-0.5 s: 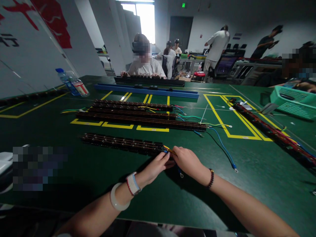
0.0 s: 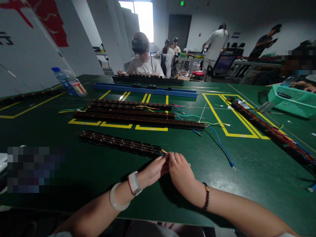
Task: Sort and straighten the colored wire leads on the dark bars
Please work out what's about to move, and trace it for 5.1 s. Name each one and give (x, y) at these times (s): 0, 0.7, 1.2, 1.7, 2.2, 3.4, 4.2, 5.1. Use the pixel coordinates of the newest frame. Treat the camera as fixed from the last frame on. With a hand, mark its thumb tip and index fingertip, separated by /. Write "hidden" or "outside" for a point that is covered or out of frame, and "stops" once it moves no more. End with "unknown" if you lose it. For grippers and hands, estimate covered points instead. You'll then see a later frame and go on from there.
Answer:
left hand: (170, 155)/(172, 157) (169, 154)/(172, 156) (170, 155)/(173, 160) (170, 154)/(174, 157) (169, 158)/(175, 157) (166, 157)/(164, 168) (159, 152)/(153, 153) (169, 160)/(167, 167)
right hand: (171, 166)/(168, 157) (177, 157)/(175, 158) (171, 144)/(167, 145) (180, 161)/(172, 157) (172, 146)/(167, 146) (180, 146)/(176, 143) (177, 150)/(175, 148) (173, 156)/(175, 156)

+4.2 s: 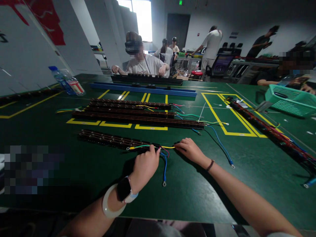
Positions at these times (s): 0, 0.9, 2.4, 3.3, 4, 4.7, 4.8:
left hand: (159, 151)/(153, 151) (169, 159)/(168, 165) (171, 152)/(174, 159) (170, 151)/(174, 154) (173, 159)/(177, 156) (170, 154)/(172, 158) (169, 155)/(170, 160)
right hand: (176, 149)/(175, 147) (173, 155)/(175, 155) (178, 145)/(172, 144) (180, 162)/(172, 158) (148, 141)/(147, 140) (177, 143)/(175, 142) (181, 145)/(179, 144)

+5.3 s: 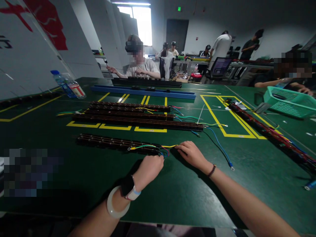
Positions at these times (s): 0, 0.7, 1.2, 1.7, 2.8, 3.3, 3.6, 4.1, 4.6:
left hand: (164, 160)/(162, 164) (159, 151)/(155, 149) (166, 156)/(164, 146) (169, 158)/(168, 162) (170, 154)/(174, 156) (169, 154)/(171, 160) (168, 153)/(171, 159) (170, 154)/(174, 155) (171, 160)/(175, 158)
right hand: (179, 151)/(176, 149) (179, 150)/(176, 144) (179, 148)/(176, 144) (171, 159)/(174, 156) (175, 161)/(171, 158) (175, 142)/(169, 141) (173, 142)/(168, 142) (179, 165)/(171, 163) (166, 146)/(164, 142)

